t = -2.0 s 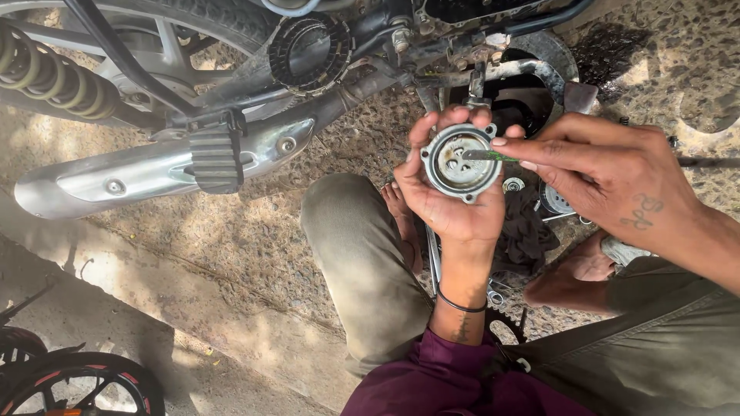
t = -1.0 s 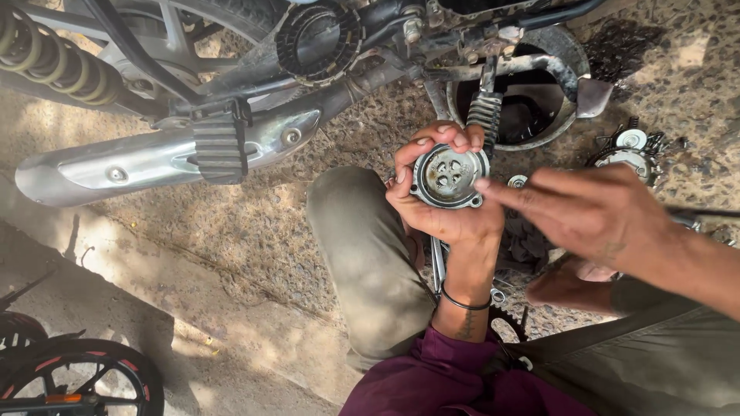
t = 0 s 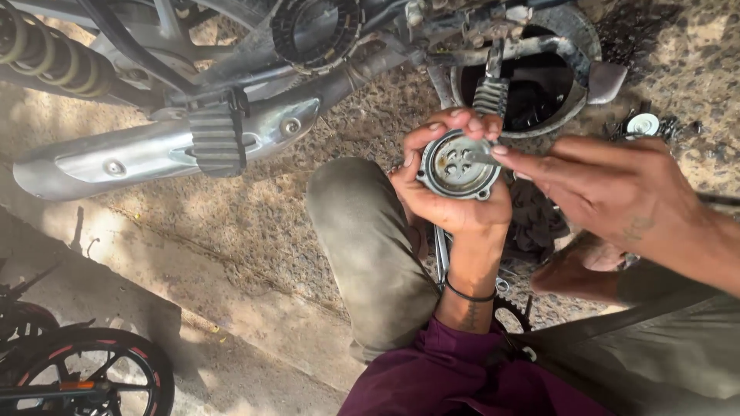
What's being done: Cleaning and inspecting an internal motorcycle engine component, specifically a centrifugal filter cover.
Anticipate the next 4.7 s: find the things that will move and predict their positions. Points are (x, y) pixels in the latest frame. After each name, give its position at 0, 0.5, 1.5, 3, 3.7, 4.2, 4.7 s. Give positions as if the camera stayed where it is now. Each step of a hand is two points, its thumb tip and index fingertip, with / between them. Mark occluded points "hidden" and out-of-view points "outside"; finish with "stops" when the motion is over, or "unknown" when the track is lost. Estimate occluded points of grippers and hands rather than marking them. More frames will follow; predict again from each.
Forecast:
round metal centrifugal filter cover: (459, 164) (460, 161) (466, 168) (472, 164) (477, 158) (481, 157) (495, 157)
green hacksaw blade: (486, 149) (478, 165) (480, 179) (495, 135) (497, 125) (507, 125) (510, 130)
left hand: (405, 160)/(433, 139) (405, 162)/(434, 141) (413, 162)/(440, 145) (424, 149)/(451, 130) (430, 142)/(465, 122) (433, 142)/(470, 126) (458, 129)/(504, 121)
right hand: (543, 181)/(500, 151) (541, 194)/(500, 165) (530, 195)/(493, 183) (542, 168)/(510, 147) (550, 155)/(517, 135) (560, 149)/(527, 134) (564, 147)/(525, 133)

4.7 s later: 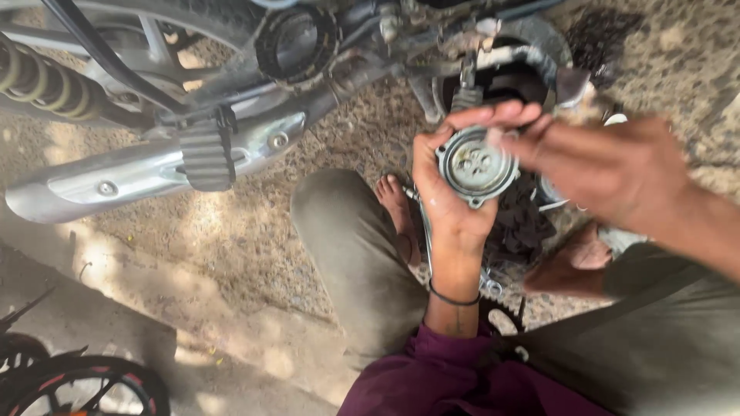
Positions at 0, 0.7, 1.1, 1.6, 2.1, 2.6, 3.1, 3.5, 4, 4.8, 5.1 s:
round metal centrifugal filter cover: (476, 163) (478, 168) (485, 167) (464, 159) (444, 155) (482, 131) (439, 139) (427, 148) (425, 152) (430, 156) (426, 161)
green hacksaw blade: (488, 136) (478, 143) (473, 168) (492, 143) (488, 144) (516, 105) (484, 129) (461, 159) (458, 163) (467, 141) (462, 165)
left hand: (440, 137)/(482, 128) (434, 131)/(493, 117) (402, 126)/(506, 132) (388, 129)/(468, 127) (397, 151)/(410, 105) (436, 135)/(465, 86) (397, 128)/(419, 102) (386, 140)/(400, 113) (384, 147)/(394, 95) (382, 138)/(407, 135) (372, 144)/(399, 148)
right hand: (540, 151)/(501, 139) (526, 157)/(493, 144) (543, 181)/(491, 175) (554, 164)/(513, 151) (518, 173)/(493, 131) (522, 139)/(509, 92) (530, 139)/(498, 118) (509, 173)/(474, 161) (511, 173)/(470, 156) (515, 169)/(478, 147) (516, 180)/(476, 164)

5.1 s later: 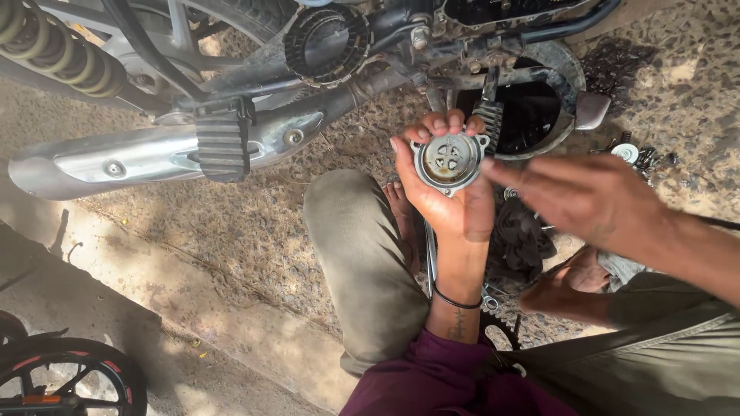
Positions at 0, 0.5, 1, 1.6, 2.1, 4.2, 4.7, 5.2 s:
round metal centrifugal filter cover: (447, 158) (447, 160) (449, 161) (453, 163) (455, 158) hidden hidden (510, 98)
green hacksaw blade: (480, 165) (486, 143) (487, 133) (484, 183) (494, 141) hidden hidden hidden
left hand: (393, 137)/(421, 143) (397, 145)/(421, 150) (402, 144)/(420, 148) (406, 140)/(425, 145) (413, 135)/(431, 137) unknown
right hand: (532, 184)/(495, 165) (539, 172)/(501, 146) (542, 163)/(500, 134) (534, 170)/(478, 167) (543, 171)/(494, 140) unknown

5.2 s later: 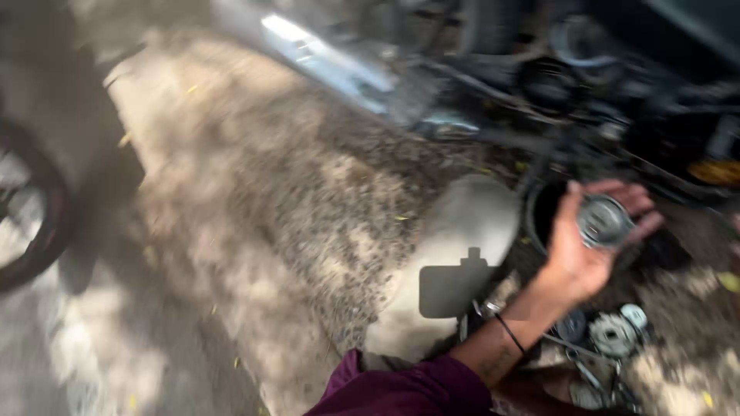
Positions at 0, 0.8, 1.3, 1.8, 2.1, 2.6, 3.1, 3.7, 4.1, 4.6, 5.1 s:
round metal centrifugal filter cover: (602, 221) (658, 230) (627, 225) (646, 230) (646, 235) (672, 242) (657, 250) (661, 251) (661, 252) (655, 253) (650, 248)
green hacksaw blade: hidden (687, 225) (646, 229) (681, 217) (691, 227) (674, 240) (648, 264) (649, 269) (656, 251) (626, 274) (618, 267)
left hand: (586, 217)/(621, 221) (618, 188)/(670, 200) (587, 199)/(632, 189) (608, 181)/(677, 179) (612, 185)/(680, 199) (664, 199)/(709, 221) (646, 211)/(688, 240) (649, 216)/(690, 242) (656, 220)/(688, 240) (626, 230)/(682, 248) (594, 222)/(678, 241)
right hand: (703, 220)/(693, 200) (717, 275)/(713, 234) (677, 273)/(670, 240) (707, 262)/(705, 224) (721, 271)/(724, 233) (714, 293)/(689, 251) (684, 305)/(662, 265) (683, 300)/(666, 274) (688, 315)/(676, 256) (669, 313)/(645, 272) (633, 292)/(622, 266)

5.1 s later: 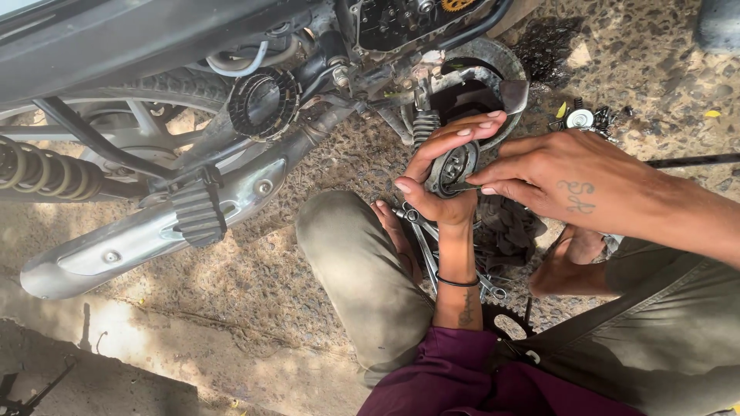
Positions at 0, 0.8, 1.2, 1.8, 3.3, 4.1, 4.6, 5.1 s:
round metal centrifugal filter cover: (454, 168) (390, 168) (403, 162) (427, 152) (445, 155) (458, 155) stops
green hacksaw blade: (465, 186) (529, 106) (571, 91) (482, 139) (468, 129) (462, 141) (456, 158) (474, 143)
left hand: (394, 184)/(472, 140) (334, 183)/(355, 134) (344, 172)/(370, 128) (378, 132)/(410, 107) (371, 137)/(443, 112) (389, 124)/(465, 107) (392, 123)/(467, 107) (389, 129)/(458, 107)
right hand: (488, 201)/(471, 179) (555, 123)/(537, 101) (627, 81)/(598, 78) (521, 147)/(487, 138) (519, 147)/(484, 129) (515, 151)/(470, 136) (515, 162)/(468, 150) (543, 148)/(488, 137)

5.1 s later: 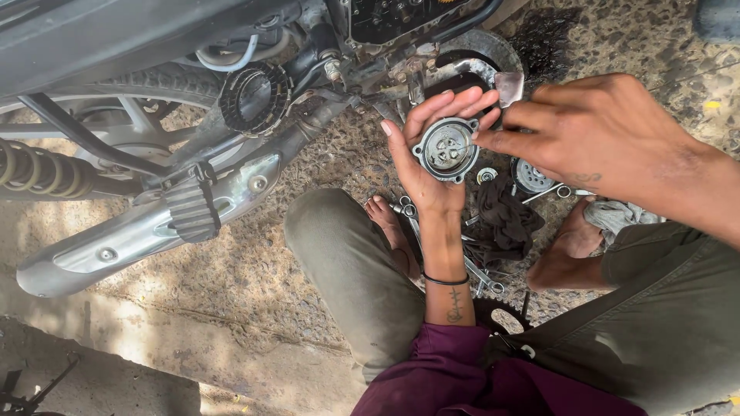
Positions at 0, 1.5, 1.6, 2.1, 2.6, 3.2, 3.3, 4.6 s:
green hacksaw blade: (468, 139) (459, 154) (460, 146) (443, 146) (450, 157) (441, 159) (451, 158) (456, 151)
left hand: (382, 125)/(451, 102) (376, 129)/(438, 102) (376, 128)/(440, 100) (374, 143)/(438, 103) (372, 148)/(431, 107) stops
right hand: (538, 143)/(482, 132) (528, 161)/(468, 151) (525, 157)/(468, 144) (519, 169)/(460, 139) (523, 174)/(454, 152) (511, 171)/(450, 153) (522, 167)/(458, 153) (520, 156)/(465, 145)

